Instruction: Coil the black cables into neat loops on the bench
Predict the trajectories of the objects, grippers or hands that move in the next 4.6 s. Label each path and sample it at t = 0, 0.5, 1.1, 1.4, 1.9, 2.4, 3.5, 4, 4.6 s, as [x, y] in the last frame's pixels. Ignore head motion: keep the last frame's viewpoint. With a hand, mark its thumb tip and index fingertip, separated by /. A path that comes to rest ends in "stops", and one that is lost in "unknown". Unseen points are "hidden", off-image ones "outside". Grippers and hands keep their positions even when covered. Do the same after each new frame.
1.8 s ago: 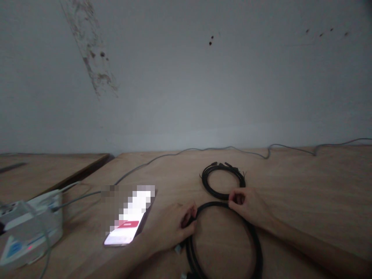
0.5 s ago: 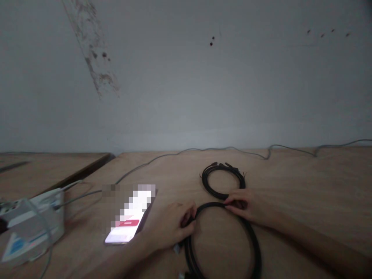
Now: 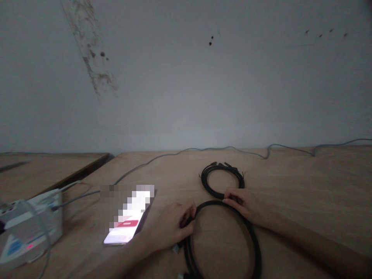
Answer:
left hand: [192, 226]/[192, 222] [195, 227]/[194, 224] [191, 225]/[191, 223] [193, 225]/[191, 224] [191, 227]/[191, 224] [191, 227]/[192, 224] [188, 224]/[189, 221] [196, 219]/[191, 218] [201, 216]/[200, 219]
right hand: [223, 199]/[226, 205] [224, 194]/[233, 207] [229, 200]/[230, 202] [231, 209]/[232, 209] [229, 210]/[232, 213] [231, 214]/[234, 214] [234, 186]/[237, 191] [227, 200]/[230, 206] [207, 212]/[210, 217]

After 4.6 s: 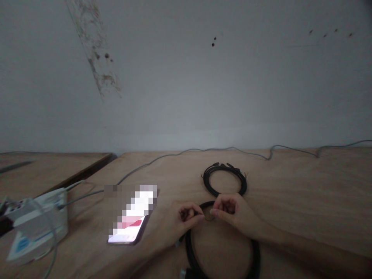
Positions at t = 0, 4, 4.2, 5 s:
coiled black cable: [223, 243] [210, 236] stops
left hand: [204, 216]/[203, 219] [184, 216]/[181, 215] [192, 206]/[183, 211] [190, 213]/[191, 205]
right hand: [210, 212]/[213, 217] [249, 194]/[246, 197] unknown

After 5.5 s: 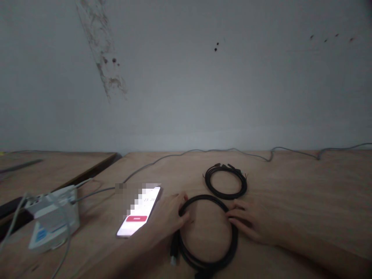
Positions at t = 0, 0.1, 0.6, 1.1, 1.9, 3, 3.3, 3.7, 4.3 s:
coiled black cable: [208, 234] [204, 233] [201, 234] [195, 233] [194, 235] [197, 235] [200, 233] stops
left hand: [189, 210]/[188, 206] [188, 209]/[189, 203] [205, 228]/[211, 205] [198, 220]/[195, 204] [205, 214]/[208, 200] outside/[187, 215] [190, 276]/[189, 216] [192, 274]/[190, 217] [193, 271]/[191, 218]
right hand: [233, 221]/[225, 218] [230, 219]/[221, 216] [232, 212]/[221, 206] [235, 206]/[228, 204] [233, 207]/[229, 209] [217, 204]/[214, 204] [219, 201]/[215, 201] [220, 202]/[218, 202] [219, 202]/[219, 203]

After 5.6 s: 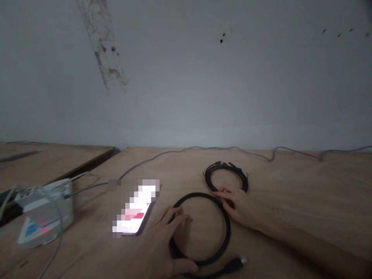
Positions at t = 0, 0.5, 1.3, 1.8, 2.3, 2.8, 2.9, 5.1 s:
left hand: [193, 273]/[189, 216] [192, 272]/[189, 216] [193, 274]/[190, 217] outside/[191, 220] outside/[181, 240] [189, 278]/[179, 242] [189, 278]/[178, 242] [182, 240]/[184, 219]
right hand: [224, 200]/[210, 196] [220, 196]/[216, 199] [220, 199]/[221, 201] [220, 200]/[219, 202] [222, 199]/[221, 203] [228, 190]/[228, 194] [229, 188]/[229, 193] [231, 208]/[223, 212]

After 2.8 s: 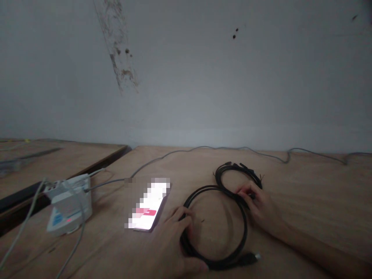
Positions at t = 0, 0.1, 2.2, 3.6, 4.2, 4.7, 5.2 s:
coiled black cable: [214, 227] [214, 227] [210, 227] [191, 215] [190, 206] [192, 194] [193, 186]
left hand: [203, 278]/[192, 240] [203, 278]/[191, 241] [195, 239]/[196, 218] [182, 217]/[179, 218] [188, 217]/[185, 225] [187, 214]/[185, 222] [187, 221]/[189, 211]
right hand: [241, 191]/[240, 196] [242, 189]/[242, 194] [246, 210]/[236, 213] [228, 206]/[215, 206] [224, 215]/[211, 206] [219, 222]/[207, 207] [215, 218]/[208, 196]

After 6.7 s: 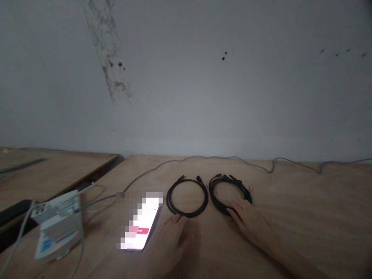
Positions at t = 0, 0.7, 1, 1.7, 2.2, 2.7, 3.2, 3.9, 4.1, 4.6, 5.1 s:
coiled black cable: [230, 195] [232, 196] [233, 204] [222, 221] [218, 220] [217, 225] [216, 229] [219, 240] [220, 252] [218, 252] [217, 252]
left hand: [187, 234]/[190, 223] [185, 211]/[186, 209] [195, 208]/[194, 201] [195, 224]/[188, 226] [193, 222]/[187, 228] [190, 218]/[182, 225] [192, 222]/[183, 228] [193, 226]/[184, 232] [196, 233]/[184, 238] [184, 243]/[189, 238] [187, 246]/[185, 250]
right hand: [230, 209]/[229, 210] [236, 212]/[231, 215] [239, 225]/[232, 227] [227, 246]/[227, 253] [226, 252]/[223, 250] [222, 258]/[218, 256] [235, 218]/[230, 207] [241, 222]/[233, 209] [243, 232]/[233, 219] [241, 234]/[229, 221] [239, 233]/[226, 217]

